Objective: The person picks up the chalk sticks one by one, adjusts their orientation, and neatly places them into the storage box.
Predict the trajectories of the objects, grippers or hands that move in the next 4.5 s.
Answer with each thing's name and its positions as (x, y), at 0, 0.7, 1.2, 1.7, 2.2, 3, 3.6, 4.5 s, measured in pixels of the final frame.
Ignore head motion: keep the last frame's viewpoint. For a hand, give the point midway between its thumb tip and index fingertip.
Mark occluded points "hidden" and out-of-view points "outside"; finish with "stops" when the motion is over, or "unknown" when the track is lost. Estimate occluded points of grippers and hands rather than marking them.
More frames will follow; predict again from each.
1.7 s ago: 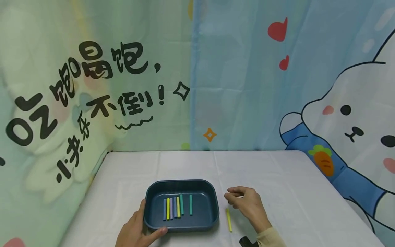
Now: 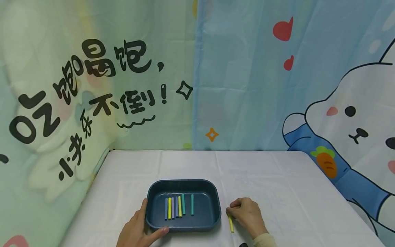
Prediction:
yellow chalk stick: (231, 222) (232, 222) (232, 219) (228, 210) (214, 197) (196, 202) (196, 207) (188, 206)
right hand: (240, 204) (240, 203) (240, 200) (238, 191) (224, 179) (208, 186) (210, 192) (201, 184)

